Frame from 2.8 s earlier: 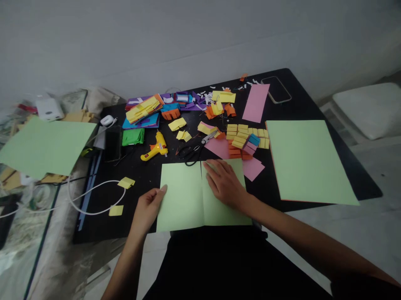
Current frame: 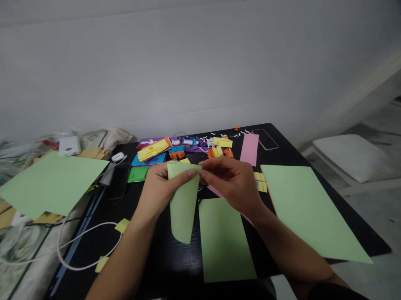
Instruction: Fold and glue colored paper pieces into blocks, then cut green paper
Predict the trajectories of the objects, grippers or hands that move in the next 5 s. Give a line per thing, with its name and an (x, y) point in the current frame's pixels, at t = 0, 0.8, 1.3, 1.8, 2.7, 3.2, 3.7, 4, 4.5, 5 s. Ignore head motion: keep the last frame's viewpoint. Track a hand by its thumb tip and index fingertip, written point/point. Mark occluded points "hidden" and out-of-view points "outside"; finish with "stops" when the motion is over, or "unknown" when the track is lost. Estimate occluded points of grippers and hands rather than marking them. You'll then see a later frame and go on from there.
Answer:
light green paper half-sheet: (184, 200) (184, 208) (185, 209) (187, 214) (188, 214) (192, 203) (194, 224) (194, 225) (194, 213) (199, 199)
left hand: (194, 171)/(192, 173) (197, 177)/(194, 179) (200, 182)/(194, 181) (201, 183)/(195, 183) (199, 176)/(194, 178) (189, 165)/(187, 172) (182, 159)/(180, 173) (182, 158)/(183, 166) (182, 159)/(182, 166) (188, 161)/(187, 167)
right hand: (198, 174)/(199, 166) (201, 181)/(200, 171) (201, 188)/(200, 178) (201, 189)/(201, 179) (201, 184)/(200, 171) (202, 170)/(205, 171) (205, 166)/(207, 168) (206, 166)/(208, 166) (208, 162)/(208, 163) (213, 155)/(212, 157)

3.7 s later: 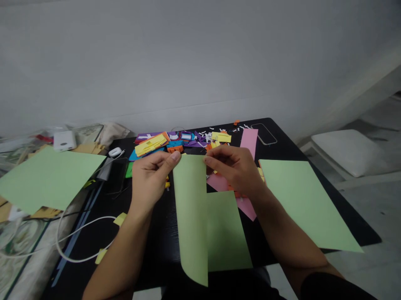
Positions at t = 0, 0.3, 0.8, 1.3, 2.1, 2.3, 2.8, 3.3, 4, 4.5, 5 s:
light green paper half-sheet: (191, 217) (191, 218) (191, 206) (196, 192) (204, 167) (192, 152) (206, 180) (215, 191) (219, 194) (221, 195) (224, 197)
left hand: (179, 153)/(177, 167) (179, 151)/(181, 160) (179, 153)/(179, 160) (185, 155)/(185, 161) (194, 169)/(187, 177) (165, 151)/(163, 151) (192, 163)/(189, 169) (200, 172)/(196, 174) (197, 178)/(196, 162) (195, 178)/(194, 165) (195, 180)/(198, 169)
right hand: (202, 160)/(205, 162) (204, 159)/(205, 160) (205, 155)/(206, 156) (211, 148)/(210, 151) (225, 137)/(224, 139) (231, 136)/(231, 140) (194, 168)/(196, 159) (196, 165)/(200, 158) (198, 170)/(201, 158) (198, 172)/(203, 157) (198, 175)/(201, 166)

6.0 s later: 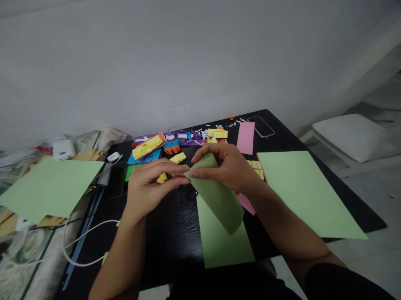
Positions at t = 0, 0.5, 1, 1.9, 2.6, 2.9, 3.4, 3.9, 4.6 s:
light green paper half-sheet: (217, 195) (217, 195) (217, 195) (216, 194) (216, 193) (216, 194) (216, 193) (216, 205) (211, 200)
left hand: (189, 180)/(189, 170) (189, 181)/(190, 171) (189, 180)/(191, 171) (190, 182)/(189, 171) (190, 182)/(190, 174) (189, 181)/(190, 173) (190, 180)/(191, 173) (179, 168)/(182, 162) (185, 171)/(186, 165)
right hand: (189, 177)/(193, 164) (189, 179)/(193, 165) (189, 178)/(193, 165) (188, 177)/(192, 165) (188, 179)/(193, 166) (188, 178)/(193, 165) (189, 176)/(192, 166) (190, 167)/(193, 157) (187, 171)/(190, 160)

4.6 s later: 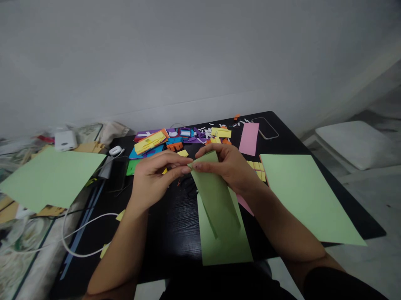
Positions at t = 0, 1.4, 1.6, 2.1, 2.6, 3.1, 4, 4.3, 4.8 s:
light green paper half-sheet: (216, 198) (199, 182) (203, 187) (196, 213) (201, 213) (196, 220) (196, 213) stops
left hand: (190, 167)/(192, 162) (176, 161)/(173, 165) (179, 165)/(177, 165) (174, 192)/(172, 197) (180, 227)/(178, 209) (182, 217)/(182, 210) (181, 207)/(185, 206) (181, 207)/(185, 203) (185, 223)/(194, 210)
right hand: (192, 167)/(196, 157) (199, 154)/(201, 158) (194, 161)/(197, 167) (203, 202)/(206, 207) (220, 208)/(221, 205) (220, 201)/(214, 201) (210, 201)/(206, 201) (210, 200)/(206, 200) (221, 228)/(206, 222)

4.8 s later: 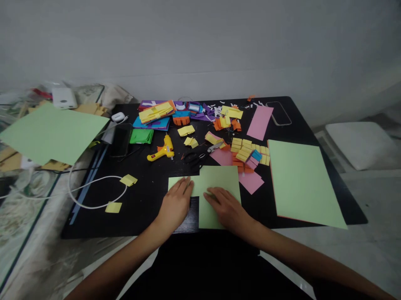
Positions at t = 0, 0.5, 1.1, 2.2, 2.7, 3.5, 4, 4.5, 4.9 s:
light green paper half-sheet: (197, 186) (198, 185) (197, 186) (197, 186) (198, 185) (198, 186) (196, 155) (189, 145) (189, 150)
light green paper half-sheet: (219, 190) (219, 190) (219, 190) (219, 190) (219, 190) (229, 202) (228, 195) stops
left hand: (185, 193)/(194, 183) (198, 192)/(196, 184) (191, 193)/(191, 185) (171, 195)/(170, 187) (198, 189)/(199, 178) (201, 176)/(198, 178) (187, 125)/(188, 135) (205, 127)/(189, 98) (207, 134)/(193, 112)
right hand: (218, 201)/(204, 194) (232, 198)/(222, 193) (209, 193)/(201, 183) (221, 200)/(217, 194) (218, 189)/(213, 174) (213, 179)/(213, 162) (206, 130)/(209, 129) (199, 129)/(203, 128) (210, 135)/(206, 123)

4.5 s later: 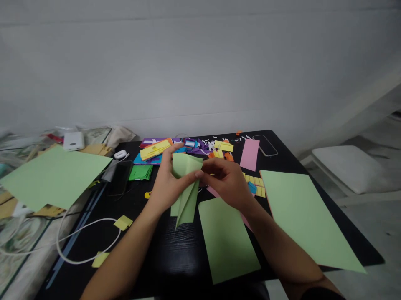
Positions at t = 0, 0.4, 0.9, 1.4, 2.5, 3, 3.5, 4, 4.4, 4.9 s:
light green paper half-sheet: (186, 188) (186, 193) (182, 207) (181, 205) (180, 209) (182, 210) (182, 209) (182, 211) (181, 205) (183, 210)
left hand: (199, 169)/(185, 146) (202, 175)/(188, 156) (198, 179)/(195, 175) (197, 177)/(194, 179) (198, 183)/(196, 185) (199, 182)/(194, 187) (201, 185)/(197, 187) (202, 187)/(196, 190) (197, 180)/(194, 183) (192, 172)/(192, 183)
right hand: (193, 175)/(197, 172) (204, 179)/(200, 167) (202, 174)/(201, 175) (202, 175)/(202, 170) (200, 187)/(200, 181) (200, 186)/(201, 180) (201, 187)/(203, 185) (202, 189)/(204, 188) (199, 189)/(200, 179) (200, 178)/(204, 179)

